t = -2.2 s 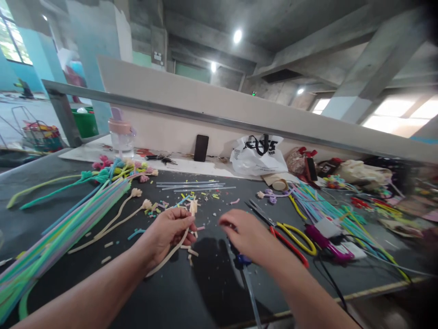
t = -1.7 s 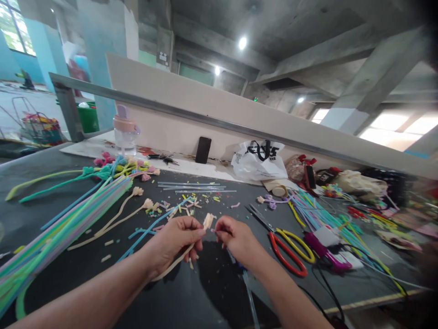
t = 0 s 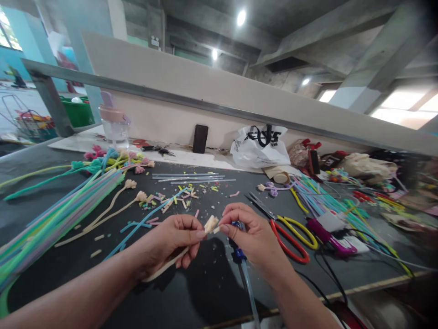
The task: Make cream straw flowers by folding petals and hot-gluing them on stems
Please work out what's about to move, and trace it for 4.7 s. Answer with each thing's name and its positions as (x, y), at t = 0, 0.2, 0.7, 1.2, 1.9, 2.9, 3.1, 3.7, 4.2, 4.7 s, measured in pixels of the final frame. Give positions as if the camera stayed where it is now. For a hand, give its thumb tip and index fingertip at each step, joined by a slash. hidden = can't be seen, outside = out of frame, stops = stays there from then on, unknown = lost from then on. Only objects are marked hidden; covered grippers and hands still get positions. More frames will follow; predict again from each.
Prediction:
cream flower with long stem: (188, 249) (187, 251) (185, 253) (183, 255) (193, 236) (204, 236) (204, 236) (186, 228) (194, 234) (197, 235)
short cream petal piece: (217, 229) (213, 232) (210, 234) (209, 238) hidden hidden hidden hidden hidden hidden
left hand: (207, 232)/(202, 240) (207, 235)/(202, 242) (206, 239)/(201, 245) (206, 244)/(201, 250) (209, 238)/(199, 245) (211, 238)/(202, 244) (210, 238)/(201, 245) (208, 232)/(203, 239) (209, 240)/(201, 250) (203, 240)/(208, 244)
right hand: (220, 223)/(221, 227) (217, 227)/(218, 229) (213, 230)/(215, 233) (212, 236)/(209, 221) (207, 234)/(205, 233) (210, 232)/(208, 235) (210, 232)/(208, 234) (234, 207)/(232, 226) (208, 233)/(208, 216) (209, 237)/(205, 223)

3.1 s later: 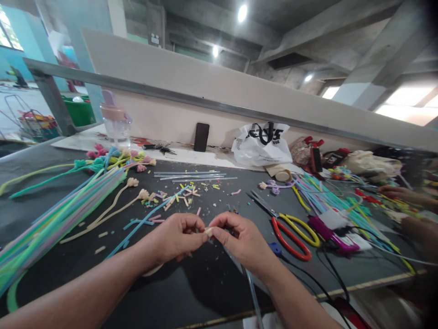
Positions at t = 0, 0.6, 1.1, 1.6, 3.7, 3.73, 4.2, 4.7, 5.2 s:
cream flower with long stem: (207, 233) (189, 225) (197, 231) (200, 232) hidden hidden (210, 230) (209, 226) (209, 234)
left hand: (212, 235)/(204, 242) (211, 230)/(206, 236) (212, 237)/(203, 247) (206, 237)/(210, 241) (208, 231)/(211, 232) (208, 231)/(211, 234) (214, 236)/(211, 232) (216, 224)/(209, 232) (213, 233)/(207, 239)
right hand: (212, 229)/(211, 231) (237, 204)/(235, 224) (210, 230)/(210, 214) (211, 234)/(207, 220) (210, 227)/(212, 227) (210, 227)/(212, 227) (213, 228)/(216, 227) (217, 230)/(214, 216) (212, 234)/(214, 233)

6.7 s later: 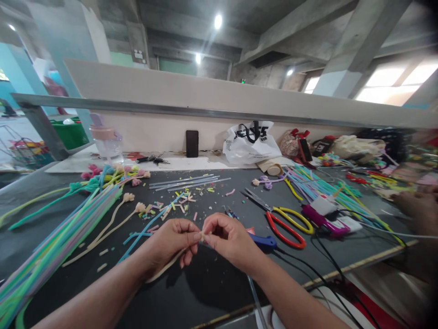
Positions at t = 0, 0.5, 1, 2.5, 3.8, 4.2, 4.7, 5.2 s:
cream flower with long stem: (183, 250) (202, 236) (187, 249) (194, 268) (203, 262) (204, 263) (175, 244) (179, 245)
left hand: (205, 234)/(201, 241) (206, 235)/(200, 242) (201, 229)/(198, 233) (216, 251)/(208, 251) (214, 245)/(214, 254) (213, 246)/(213, 256) (180, 207)/(181, 216) (188, 215)/(186, 223)
right hand: (205, 237)/(207, 236) (203, 237)/(207, 234) (211, 237)/(205, 217) (211, 244)/(213, 242) (209, 240)/(213, 240) (207, 242)/(211, 244) (213, 228)/(204, 218) (198, 247)/(190, 250)

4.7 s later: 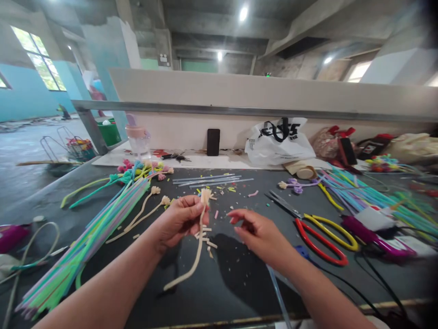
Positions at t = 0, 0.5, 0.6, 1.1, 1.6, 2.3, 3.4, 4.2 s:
cream flower with long stem: (201, 239) (204, 241) (204, 243) (213, 255) (221, 259) (211, 246) (215, 251) (214, 253)
blue hot glue gun: (299, 250) (299, 250) (299, 250) (299, 250) (299, 250) (270, 227) (265, 240) (265, 241)
left hand: (206, 205)/(206, 213) (213, 213)/(210, 221) (215, 215)/(212, 222) (225, 224)/(218, 230) (237, 234)/(227, 240) (219, 215)/(214, 227) (220, 218)/(217, 226) (220, 219)/(218, 229)
right hand: (237, 230)/(228, 218) (220, 247)/(212, 248) (229, 242)/(222, 246) (249, 223)/(246, 216) (242, 223)/(237, 210) (285, 242)/(271, 223) (247, 245)/(259, 248) (245, 244)/(264, 254)

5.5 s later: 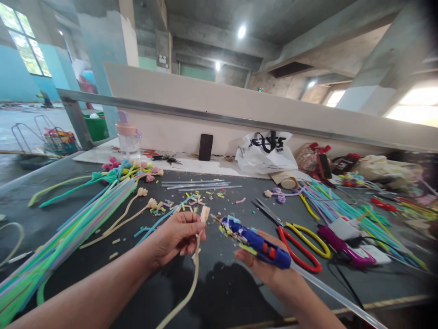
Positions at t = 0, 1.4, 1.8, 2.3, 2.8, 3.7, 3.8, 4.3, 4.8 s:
cream flower with long stem: (196, 259) (193, 260) (195, 263) (194, 270) stops
blue hot glue gun: (256, 243) (273, 246) stops
short cream petal piece: hidden hidden hidden (226, 233) (220, 245) (220, 240) stops
left hand: (207, 224)/(202, 234) (206, 226)/(202, 237) (209, 233)/(207, 240) (213, 239)/(208, 246) (216, 250)/(210, 255) (215, 248)/(208, 254) stops
right hand: (238, 248)/(248, 249) (210, 248)/(201, 250) (214, 238)/(214, 238) (232, 230)/(229, 233) (230, 237)/(228, 246) (228, 234)/(226, 237) (228, 234)/(226, 235) (228, 236)/(226, 244) (228, 230)/(227, 235)

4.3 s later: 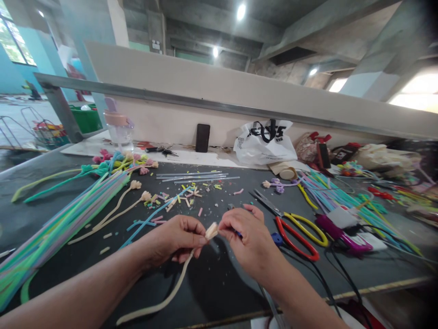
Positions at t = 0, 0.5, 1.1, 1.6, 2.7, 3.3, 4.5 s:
cream flower with long stem: (186, 266) (186, 265) (188, 265) (188, 267) (194, 260) (197, 259) (202, 259)
blue hot glue gun: (275, 239) (275, 239) (275, 239) (275, 239) (275, 239) (249, 235) (243, 234)
left hand: (209, 240)/(203, 246) (209, 239)/(203, 244) (208, 239)/(207, 242) (210, 237)/(207, 240) (208, 225)/(207, 234) (206, 223)/(201, 232) (207, 223)/(202, 230)
right hand: (224, 228)/(223, 236) (224, 222)/(223, 227) (215, 231)/(214, 224) (215, 232)/(214, 225) (226, 218)/(226, 206) (258, 247)/(251, 231) (233, 241)/(246, 249)

